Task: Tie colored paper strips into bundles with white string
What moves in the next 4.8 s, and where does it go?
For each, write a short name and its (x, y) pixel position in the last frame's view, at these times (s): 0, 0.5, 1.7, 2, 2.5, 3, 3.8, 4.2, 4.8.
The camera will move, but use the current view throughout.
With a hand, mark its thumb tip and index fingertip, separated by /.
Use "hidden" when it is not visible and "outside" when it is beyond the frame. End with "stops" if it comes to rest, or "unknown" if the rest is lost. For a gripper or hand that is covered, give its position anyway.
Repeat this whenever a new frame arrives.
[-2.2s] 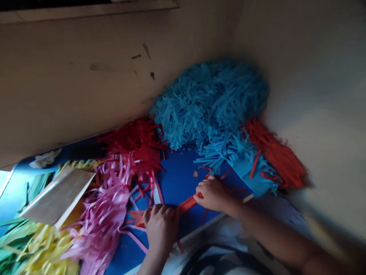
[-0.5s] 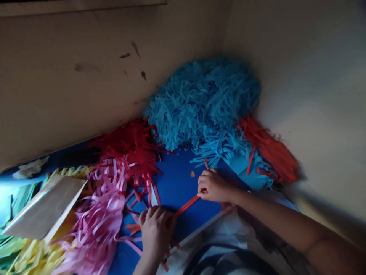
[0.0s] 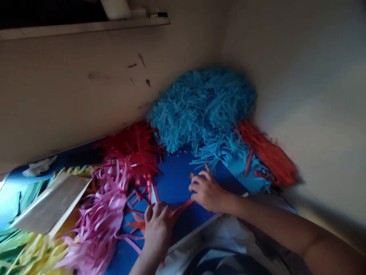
orange fringed paper bundle: (181, 208) (180, 207) (181, 206) (184, 202) (180, 203) (188, 230) (172, 233) (170, 241) (180, 231)
left hand: (169, 214)/(181, 208) (178, 206)/(181, 209) (170, 211)/(171, 213) (171, 211)/(180, 203) (178, 205)/(181, 208) (174, 230)/(182, 225) (159, 224)/(161, 217) (149, 221)/(157, 219) (174, 214)/(178, 211)
right hand: (193, 197)/(195, 199) (183, 204)/(184, 203) (193, 191)/(196, 192) (193, 191)/(195, 192) (184, 199)/(188, 201) (186, 234)/(187, 225) (169, 189)/(170, 188) (177, 166)/(175, 167) (180, 206)/(181, 206)

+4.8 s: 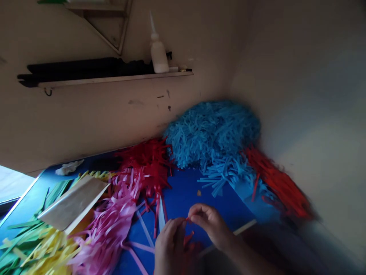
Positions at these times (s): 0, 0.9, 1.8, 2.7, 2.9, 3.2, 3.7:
orange fringed paper bundle: (189, 241) (189, 250) (194, 246) (181, 261) (180, 262) (177, 270) outside
left hand: (184, 223)/(187, 222) (183, 228)/(187, 229) (189, 231)/(193, 231) (177, 240)/(168, 243) (174, 241)/(165, 243) (171, 247)/(165, 247) outside
right hand: (191, 215)/(190, 217) (189, 224)/(188, 220) (194, 224)/(195, 228) unknown

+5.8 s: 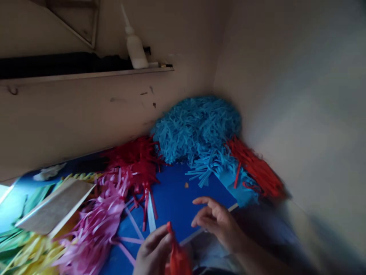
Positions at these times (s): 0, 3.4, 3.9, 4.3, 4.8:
right hand: (196, 214)/(193, 205) (198, 148)/(199, 145) (206, 138)/(207, 140) (213, 131)/(213, 129) (206, 136)/(206, 136)

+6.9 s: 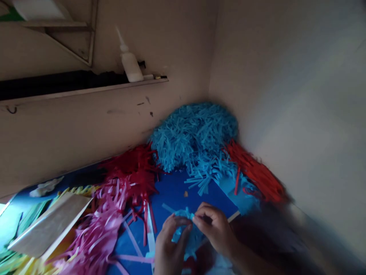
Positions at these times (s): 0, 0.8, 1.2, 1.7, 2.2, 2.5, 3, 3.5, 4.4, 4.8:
blue fringed paper bundle: (186, 231) (194, 236) (193, 233) (190, 239) (194, 243) (185, 242) (198, 254) outside hidden hidden
red fringed paper bundle: (140, 183) (140, 183) (140, 183) (140, 183) (140, 183) (140, 183) (140, 183) (140, 183) (134, 185) (147, 198)
left hand: (190, 226)/(188, 225) (191, 225)/(189, 226) (192, 227)/(190, 228) (186, 223)/(183, 225) (192, 224)/(189, 226) (191, 229)/(187, 230) (189, 246)/(193, 249) outside (141, 205)/(137, 197) (149, 213)/(152, 200)
right hand: (194, 217)/(195, 225) (196, 219)/(196, 223) (194, 217)/(194, 219) (194, 217)/(186, 200) (194, 222)/(185, 206) (194, 229)/(186, 220) (245, 161)/(237, 173) unknown

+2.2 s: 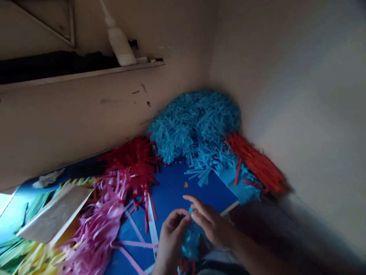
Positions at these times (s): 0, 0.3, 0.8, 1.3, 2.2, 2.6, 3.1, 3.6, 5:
blue fringed paper bundle: (191, 238) (185, 232) (194, 237) outside hidden hidden hidden (172, 264) (172, 264)
red fringed paper bundle: (141, 176) (141, 176) (141, 176) (141, 176) (131, 177) (144, 190) (162, 201) (157, 212) (156, 189)
left hand: (190, 214)/(188, 215) (190, 219)/(186, 220) (188, 235)/(191, 238) (208, 261)/(207, 261) (139, 196)/(135, 188) (147, 203)/(151, 191) (152, 220)/(163, 206) (164, 230)/(171, 220) (126, 214)/(118, 195)
right hand: (192, 212)/(184, 197) (193, 219)/(185, 210) (248, 151)/(238, 164) unknown

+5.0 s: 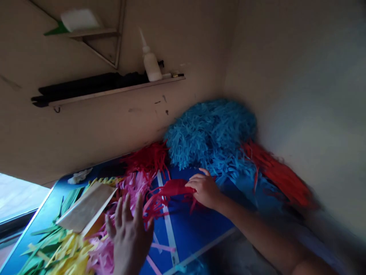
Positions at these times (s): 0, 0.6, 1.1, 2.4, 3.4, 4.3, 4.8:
red fringed paper bundle: (175, 189) (181, 198) (193, 205) (191, 209) (192, 204) (191, 204) (189, 203)
left hand: (150, 208)/(144, 191) (164, 203)/(174, 193) (177, 221)/(189, 211) (180, 208)/(180, 214) (185, 222)/(190, 215) (181, 205)/(180, 212) (179, 207)/(185, 205)

